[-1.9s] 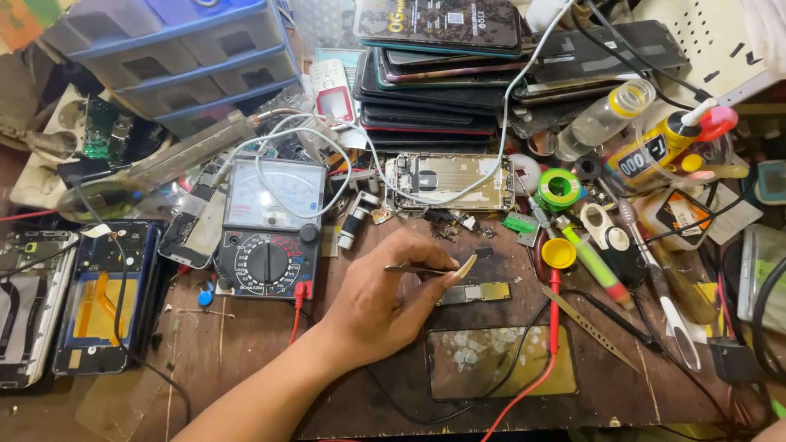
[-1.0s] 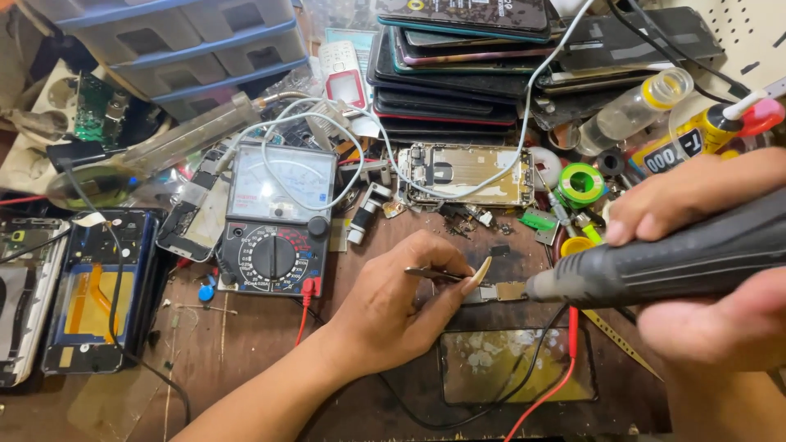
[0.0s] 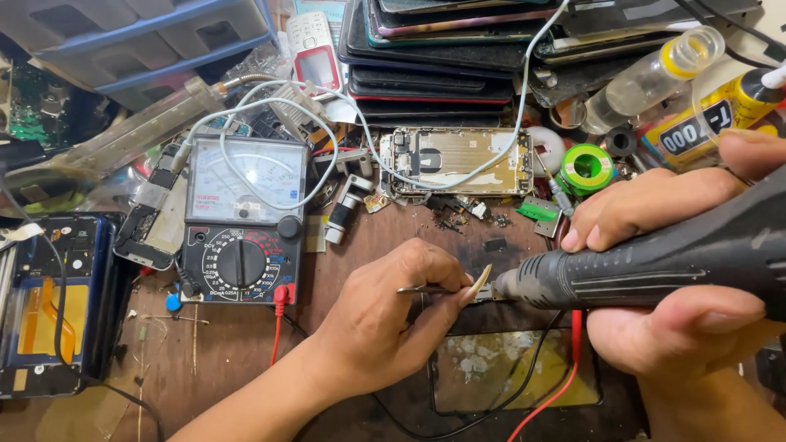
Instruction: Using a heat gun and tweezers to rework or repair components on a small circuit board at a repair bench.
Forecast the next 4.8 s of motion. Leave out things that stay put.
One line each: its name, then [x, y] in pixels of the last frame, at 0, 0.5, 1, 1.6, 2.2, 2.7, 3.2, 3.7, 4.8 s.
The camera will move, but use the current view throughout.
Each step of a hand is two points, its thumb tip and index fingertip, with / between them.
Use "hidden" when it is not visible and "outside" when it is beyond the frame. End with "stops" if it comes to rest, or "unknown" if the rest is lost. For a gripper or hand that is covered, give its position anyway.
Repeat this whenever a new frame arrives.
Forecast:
black heat gun: [661, 263] [662, 267] [673, 266] [682, 263] [692, 271] [697, 276] [717, 256] [715, 247] [718, 242]
right hand: [731, 310]/[700, 159] [736, 321]/[687, 178] [737, 312]/[668, 197] [738, 307]/[723, 176] [717, 321]/[612, 243] [743, 327]/[650, 232] [739, 274]/[650, 238] [751, 267]/[668, 213] [778, 266]/[712, 168]

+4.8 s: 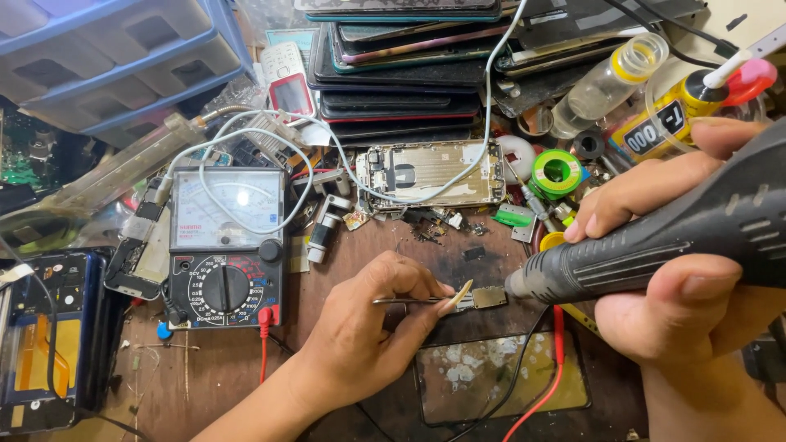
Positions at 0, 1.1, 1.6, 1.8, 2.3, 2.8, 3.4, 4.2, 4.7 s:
black heat gun: [660, 242] [647, 252] [627, 263] [636, 261] [635, 253] [634, 268] [643, 244] [648, 255] [633, 251]
right hand: [700, 263]/[658, 169] [671, 286]/[601, 227] [663, 312]/[601, 221] [681, 295]/[604, 234] [698, 284]/[603, 227] [676, 317]/[595, 243] [692, 258]/[661, 152] [667, 280]/[620, 199] [668, 280]/[591, 224]

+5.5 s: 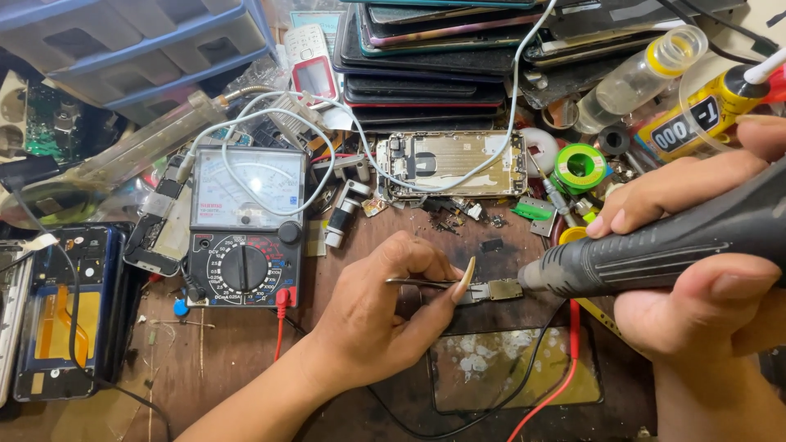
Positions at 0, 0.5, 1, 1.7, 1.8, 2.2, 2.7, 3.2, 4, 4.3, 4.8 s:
black heat gun: [669, 248] [686, 259] [710, 232] [699, 254] [698, 254] [709, 234] [695, 246] [697, 242] [697, 251] [698, 239] [699, 228]
right hand: [737, 268]/[700, 151] [701, 289]/[620, 238] [709, 247]/[657, 250] [706, 293]/[691, 188] [709, 301]/[649, 217] [720, 252]/[688, 202] [716, 272]/[644, 209] [699, 265]/[649, 242] [729, 292]/[668, 214] [711, 259]/[663, 228] [750, 241]/[702, 150]

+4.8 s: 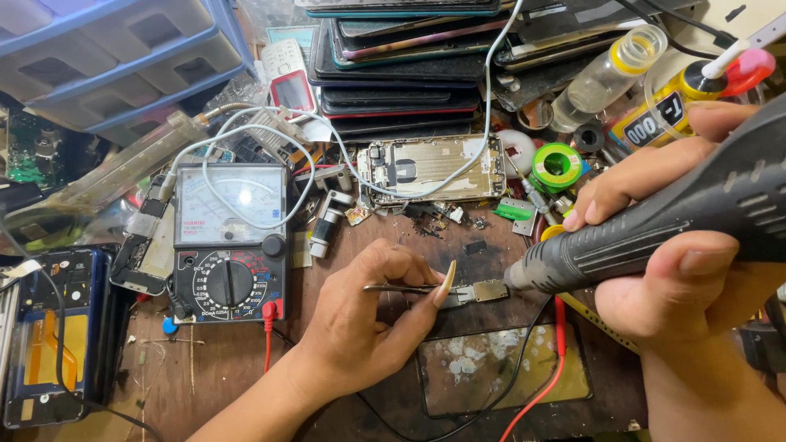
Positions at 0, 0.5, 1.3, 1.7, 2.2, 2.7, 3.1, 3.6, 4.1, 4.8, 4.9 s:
black heat gun: [657, 223] [688, 229] [692, 218] [627, 259] [608, 262] [601, 271] [604, 252] [621, 257] [628, 257] [640, 254] [638, 258]
metal tweezers: [404, 289] [400, 288] [396, 286] [398, 284] [402, 286] [402, 279] [409, 285] [396, 274] [397, 278] stops
left hand: [440, 292]/[418, 278] [438, 294]/[416, 281] [432, 286]/[407, 276] [433, 288]/[410, 275] [428, 292]/[414, 274] [429, 288]/[414, 270] [434, 295]/[420, 277] [429, 282]/[410, 264] stops
right hand: [695, 235]/[660, 146] [655, 265]/[622, 198] [659, 243]/[601, 241] [648, 296]/[620, 208] [684, 280]/[616, 229] [673, 287]/[610, 242] [672, 246]/[616, 210] [680, 261]/[612, 203] [655, 274]/[597, 215] [681, 280]/[590, 233] [677, 277]/[590, 245]

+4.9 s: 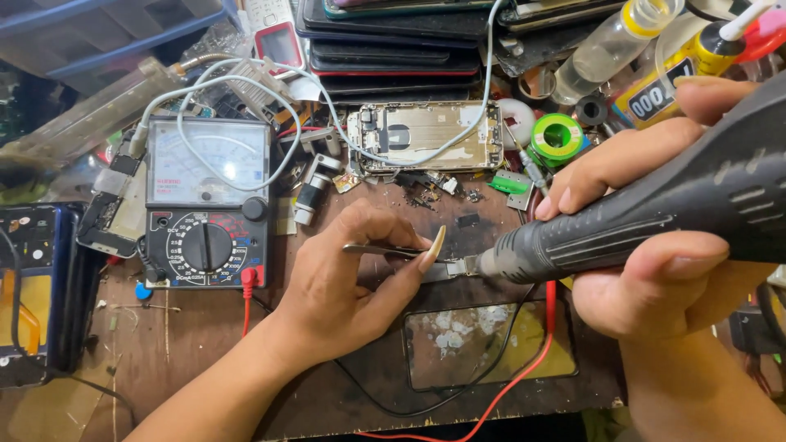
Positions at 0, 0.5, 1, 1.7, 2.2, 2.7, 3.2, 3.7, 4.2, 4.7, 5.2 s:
black heat gun: [647, 221] [635, 201] [638, 222] [632, 230] [639, 209] [664, 189] [666, 194] [672, 193] [674, 193] [687, 184] [673, 198]
left hand: [427, 257]/[403, 235] [428, 262]/[410, 246] [424, 257]/[402, 237] [424, 255]/[404, 243] [430, 265]/[409, 246] [427, 264]/[411, 244] [424, 264]/[413, 250] [432, 267]/[418, 256] [433, 267]/[419, 258] [427, 264]/[413, 251] [426, 255]/[403, 246]
right hand: [696, 234]/[592, 213] [695, 206]/[657, 119] [694, 241]/[663, 125] [681, 251]/[631, 148] [707, 206]/[660, 116] [702, 191]/[624, 178] [682, 212]/[649, 149] [679, 216]/[614, 199] [681, 212]/[609, 187] [705, 193]/[629, 180] [696, 219]/[677, 148]

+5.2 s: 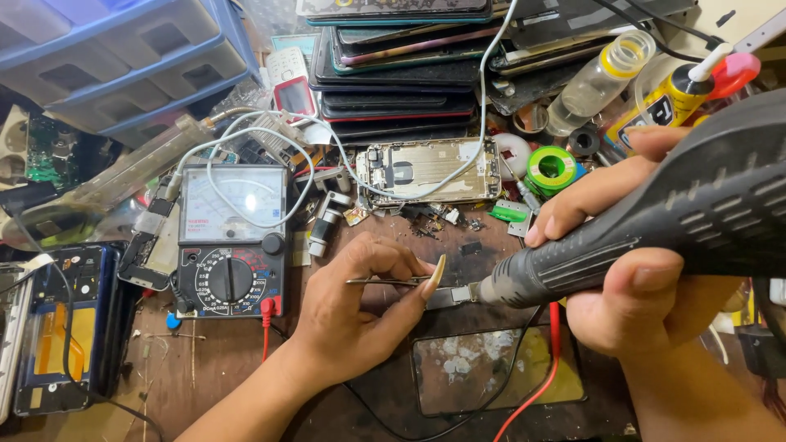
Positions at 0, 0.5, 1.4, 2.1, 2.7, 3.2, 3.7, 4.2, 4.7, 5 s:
black heat gun: [642, 231] [640, 220] [639, 226] [639, 231] [641, 226] [630, 237] [624, 239] [620, 238] [636, 221] [629, 231]
metal tweezers: [388, 281] [394, 286] [405, 292] [403, 292] [402, 291] [402, 293] [398, 288] stops
left hand: [429, 283]/[407, 275] [434, 286]/[406, 284] [440, 295]/[418, 286] [441, 295]/[417, 288] [440, 295]/[416, 287] [439, 296]/[417, 286] [438, 289]/[415, 281] stops
right hand: [657, 251]/[647, 184] [674, 225]/[623, 198] [653, 241]/[600, 227] [668, 246]/[621, 209] [666, 225]/[621, 185] [657, 249]/[577, 232] [645, 248]/[613, 192] [665, 241]/[586, 227] [676, 214]/[614, 211] [647, 230]/[615, 189]

